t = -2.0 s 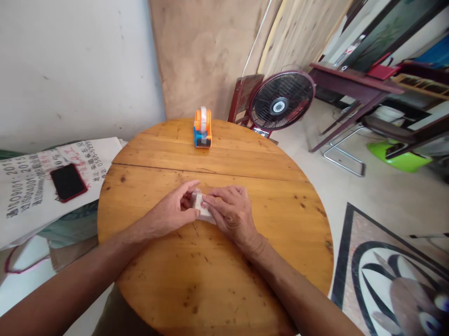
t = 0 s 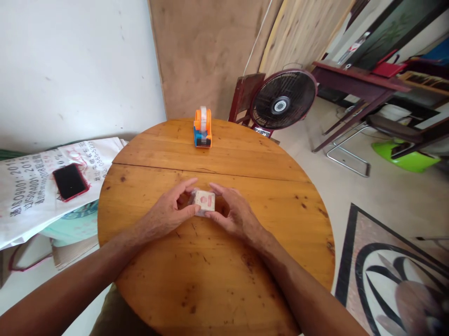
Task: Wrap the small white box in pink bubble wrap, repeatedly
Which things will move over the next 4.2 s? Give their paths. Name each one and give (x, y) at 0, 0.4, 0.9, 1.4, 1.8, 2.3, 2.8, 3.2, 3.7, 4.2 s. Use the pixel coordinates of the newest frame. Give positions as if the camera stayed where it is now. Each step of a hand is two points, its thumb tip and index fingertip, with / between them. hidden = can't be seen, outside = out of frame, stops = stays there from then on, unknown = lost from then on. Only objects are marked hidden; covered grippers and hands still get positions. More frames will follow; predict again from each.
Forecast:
small white box with red logo: (205, 203) (203, 203) (204, 202) (204, 203) (205, 203) (206, 202) (206, 202) (206, 202) (206, 204) (207, 220)
pink bubble wrap sheet: (203, 204) (203, 205) (203, 205) (203, 205) (205, 205) (205, 204) (206, 204) (205, 205) (205, 205) (212, 211)
left hand: (198, 205)/(197, 180) (190, 203)/(190, 174) (194, 203)/(192, 173) (196, 205)/(194, 175) (199, 207)/(197, 176) (199, 206)/(198, 177) (198, 205)/(197, 178) (198, 206)/(196, 176) (199, 209)/(200, 178) (204, 224)/(206, 184)
right hand: (208, 211)/(208, 182) (215, 211)/(214, 187) (211, 205)/(207, 200) (209, 200)/(204, 201) (213, 194)/(209, 196) (210, 197)/(205, 201) (230, 194)/(221, 192) (212, 204)/(208, 200) (212, 198)/(208, 199) (237, 180)/(233, 183)

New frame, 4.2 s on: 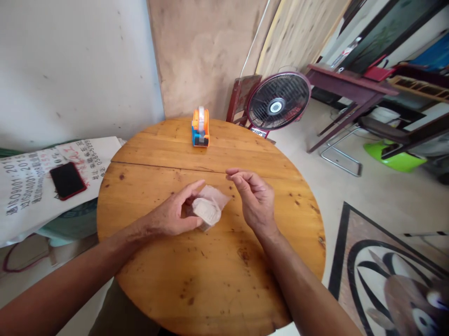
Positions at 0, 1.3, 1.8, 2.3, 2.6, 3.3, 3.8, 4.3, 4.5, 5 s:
small white box with red logo: (205, 216) (199, 219) (190, 237) (193, 219) (193, 219) (196, 220) (200, 213) stops
pink bubble wrap sheet: (209, 207) (200, 205) (198, 219) (208, 201) (207, 200) (212, 205) (204, 193) stops
left hand: (201, 219)/(203, 182) (194, 201)/(200, 184) (190, 208)/(206, 187) (189, 191)/(195, 170) (183, 189)/(183, 173) (206, 195)/(201, 193) (182, 174)/(177, 175) (176, 176)/(175, 166) (177, 174)/(173, 162) (182, 197)/(177, 193)
right hand: (234, 177)/(229, 180) (210, 193)/(212, 199) (214, 189)/(214, 196) (233, 177)/(235, 184) (231, 176)/(227, 177) (231, 180)/(217, 178) (238, 173)/(238, 182) (233, 176)/(232, 176) stops

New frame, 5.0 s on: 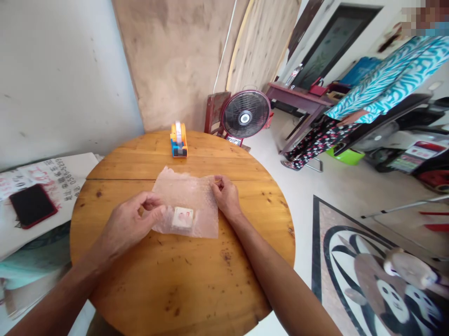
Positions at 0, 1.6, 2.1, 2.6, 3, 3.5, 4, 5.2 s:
small white box with red logo: (183, 219) (183, 219) (186, 214) (189, 208) (192, 206) (235, 200) stops
pink bubble wrap sheet: (187, 203) (188, 206) (182, 200) (188, 223) (189, 223) (185, 217) (179, 208) (185, 210)
left hand: (163, 206)/(159, 203) (186, 228)/(183, 185) (181, 228)/(185, 213) unknown
right hand: (213, 183)/(212, 179) (217, 177)/(220, 171) (145, 246)/(147, 234) (188, 222)/(176, 188) (196, 214)/(185, 198) (240, 207)/(234, 196) (183, 238)/(177, 243) (193, 189)/(197, 182)

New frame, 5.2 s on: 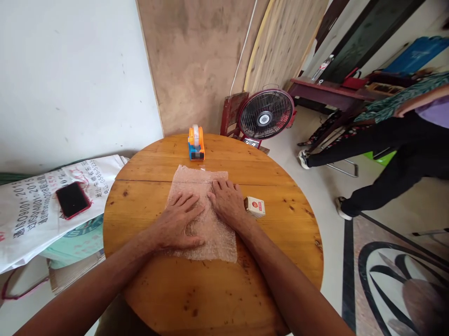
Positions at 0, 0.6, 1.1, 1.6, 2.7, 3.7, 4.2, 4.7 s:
small white box with red logo: (255, 207) (255, 207) (254, 207) (208, 258) (205, 206) (199, 208) stops
pink bubble wrap sheet: (201, 214) (200, 212) (202, 219) (194, 213) (197, 216) (196, 224) stops
left hand: (201, 242)/(204, 209) (203, 246)/(203, 207) (203, 243)/(198, 218) (204, 238)/(204, 216) (190, 225)/(193, 188) (193, 219)/(199, 196) (192, 215)/(198, 200) (192, 215)/(198, 199)
right hand: (209, 193)/(213, 186) (217, 198)/(219, 194) (252, 213)/(250, 204) (214, 269)/(203, 250) (208, 215)/(202, 200) (201, 220)/(195, 193) (203, 218)/(195, 190) unknown

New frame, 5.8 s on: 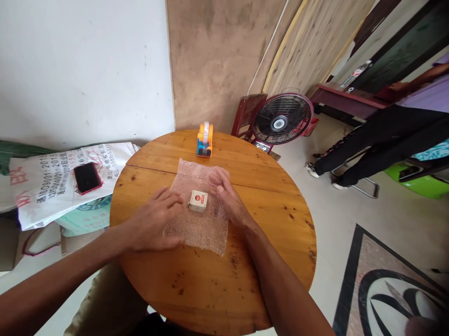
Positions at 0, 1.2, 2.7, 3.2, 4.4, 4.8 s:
pink bubble wrap sheet: (197, 206) (203, 188) (204, 193) (204, 189) (200, 190) (197, 190)
left hand: (180, 234)/(189, 213) (196, 194)/(195, 193) (198, 199)/(197, 194) (199, 198)/(198, 193) (187, 202)/(185, 195) (179, 202)/(169, 193)
right hand: (217, 186)/(215, 168) (209, 201)/(208, 185) (213, 197)/(210, 196) (203, 204)/(201, 199) (207, 206)/(194, 202) (206, 204)/(196, 204)

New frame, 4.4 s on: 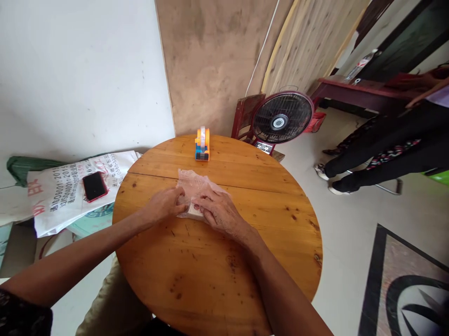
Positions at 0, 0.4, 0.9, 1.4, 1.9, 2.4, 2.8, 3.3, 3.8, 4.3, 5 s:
pink bubble wrap sheet: (197, 193) (195, 194) (198, 194) (206, 191) (206, 192) (207, 192) (211, 197) (210, 199) (211, 198) (212, 198) (206, 195)
left hand: (185, 206)/(184, 199) (177, 206)/(168, 198) (190, 201)/(183, 204) (194, 207)/(192, 211) (193, 215)/(193, 216) (197, 209)/(194, 216) (196, 211)/(199, 213) (196, 211)/(200, 211) (196, 212)/(199, 210) (195, 211)/(201, 208) (196, 211)/(205, 203)
right hand: (205, 209)/(192, 205) (203, 208)/(193, 207) (204, 208)/(192, 205) (203, 207)/(198, 201) (202, 207)/(202, 203) (205, 204)/(204, 196) (216, 195)/(209, 186) (214, 188)/(207, 182) (223, 176)/(217, 170) (226, 209)/(236, 195) (208, 200)/(215, 189)

